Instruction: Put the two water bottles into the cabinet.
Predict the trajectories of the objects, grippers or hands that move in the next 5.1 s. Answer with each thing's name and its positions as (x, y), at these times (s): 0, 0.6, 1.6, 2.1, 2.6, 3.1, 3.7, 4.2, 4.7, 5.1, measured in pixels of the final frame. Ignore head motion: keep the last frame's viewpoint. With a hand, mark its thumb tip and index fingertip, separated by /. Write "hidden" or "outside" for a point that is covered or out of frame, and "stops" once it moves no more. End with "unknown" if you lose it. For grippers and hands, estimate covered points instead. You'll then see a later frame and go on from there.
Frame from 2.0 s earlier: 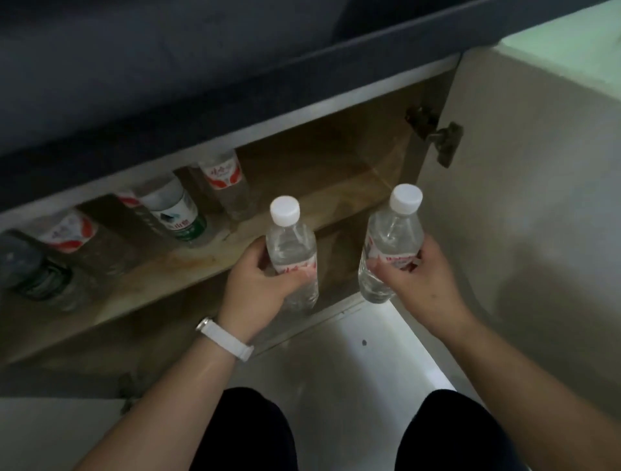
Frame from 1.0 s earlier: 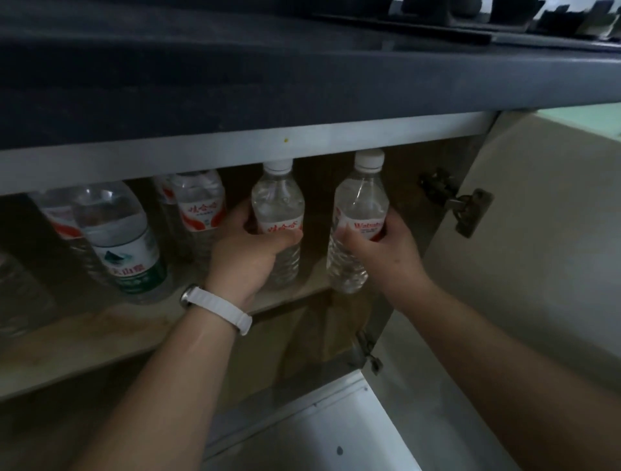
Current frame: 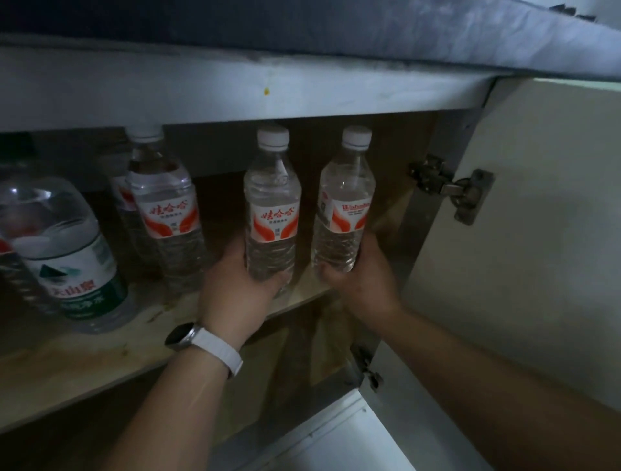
red-label water bottle: (273, 212) (295, 189) (298, 193) stops
red-label water bottle: (344, 204) (345, 187) stops
red-label water bottle: (167, 214) (167, 214) (167, 214) (167, 214) (173, 216) (230, 202) (234, 200) (234, 195) stops
red-label water bottle: (124, 199) (124, 199) (124, 199) (124, 199) (124, 199) (124, 199) (124, 199) (136, 188) (138, 185) (163, 196)
green-capped water bottle: (63, 248) (63, 248) (63, 248) (63, 248) (39, 245) (42, 245) (49, 247) stops
left hand: (290, 267)/(265, 230) (305, 236)/(277, 210) (243, 267)/(231, 242) (103, 303)/(43, 280) (117, 280)/(54, 265) (110, 283)/(47, 268) (121, 325)/(85, 300) (178, 226)/(118, 218) (169, 234)/(122, 219) (194, 237)/(161, 231)
right hand: (316, 260)/(333, 228) (318, 241)/(340, 213) (298, 263)/(315, 224) (173, 273)/(215, 221) (157, 266)/(187, 231) (218, 251)/(238, 220) (216, 246)/(237, 216) (220, 245)/(240, 216) stops

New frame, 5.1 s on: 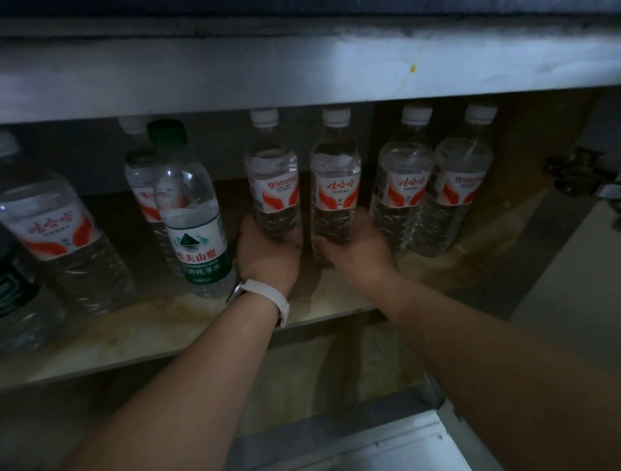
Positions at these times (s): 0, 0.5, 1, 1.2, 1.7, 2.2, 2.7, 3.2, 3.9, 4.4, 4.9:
red-label water bottle: (274, 185) (276, 197) (279, 195) stops
green-capped water bottle: (192, 216) (192, 216) (192, 216) (192, 216) (192, 216) (192, 216) (196, 215) (211, 210) (218, 204) (206, 209) (204, 208)
red-label water bottle: (147, 199) (147, 199) (147, 199) (147, 199) (147, 199) (147, 199) (154, 196) (154, 207) (149, 209) (147, 214) (147, 214)
dark-green-label water bottle: (15, 286) (15, 286) (15, 286) (15, 286) (15, 286) (15, 286) (15, 286) (15, 286) (15, 286) (15, 286) outside
left hand: (293, 225)/(266, 216) (291, 246)/(268, 225) (293, 242)/(273, 223) (292, 244)/(271, 225) (255, 265)/(241, 240) (162, 250)/(127, 225) (178, 231)/(156, 210) (168, 248)/(150, 225) (154, 253)/(135, 222) (117, 283)/(100, 252) (39, 311)/outside
right hand: (316, 237)/(336, 210) (313, 243)/(331, 221) (314, 246)/(331, 221) (314, 243)/(333, 218) (315, 245)/(339, 217) (204, 284)/(228, 239) (183, 275)/(212, 240) (196, 270)/(222, 236) (204, 260)/(225, 228) (190, 266)/(211, 225) (55, 324)/(78, 249)

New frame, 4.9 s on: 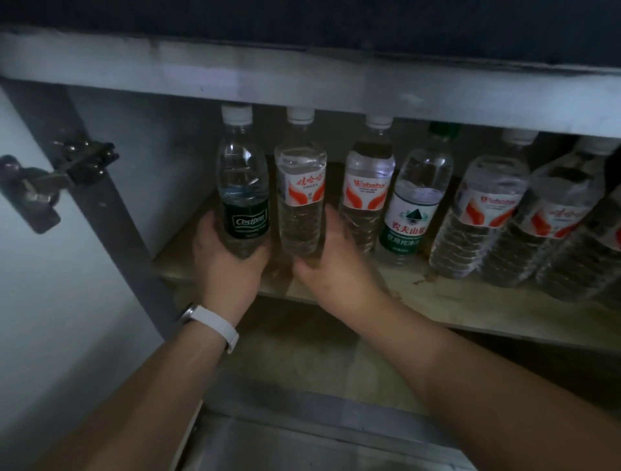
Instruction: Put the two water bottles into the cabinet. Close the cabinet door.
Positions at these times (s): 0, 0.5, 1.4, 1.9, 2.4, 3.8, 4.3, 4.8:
red-label water bottle: (301, 186) (298, 176) (302, 171) (296, 183) hidden hidden hidden hidden
dark-green-label water bottle: (244, 189) (243, 184) (246, 176) (244, 176) hidden hidden hidden hidden
pale green cabinet door: (63, 320) (63, 320) (63, 320) (63, 320) (63, 320) (63, 320) (63, 320) outside
left hand: (272, 242)/(224, 206) (268, 236)/(237, 208) (259, 227)/(237, 195) (275, 269)/(266, 233) (343, 335)/(325, 292) unknown
right hand: (285, 255)/(308, 204) (278, 227)/(307, 201) (276, 222)/(314, 200) (294, 266)/(308, 237) (401, 332)/(405, 295) unknown

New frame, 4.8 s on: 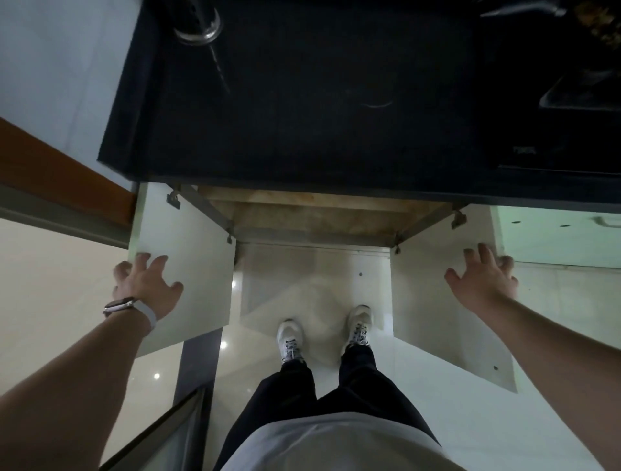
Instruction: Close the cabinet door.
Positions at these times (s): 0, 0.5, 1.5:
pale green cabinet door: (182, 277) (220, 258) (235, 213)
pale green cabinet door: (454, 291) (412, 261) (397, 232)
left hand: (177, 284)/(164, 259) (240, 282)/(232, 258) (285, 213)/(284, 172)
right hand: (450, 271)/(467, 254) (399, 266)/(407, 245) (346, 214)/(353, 171)

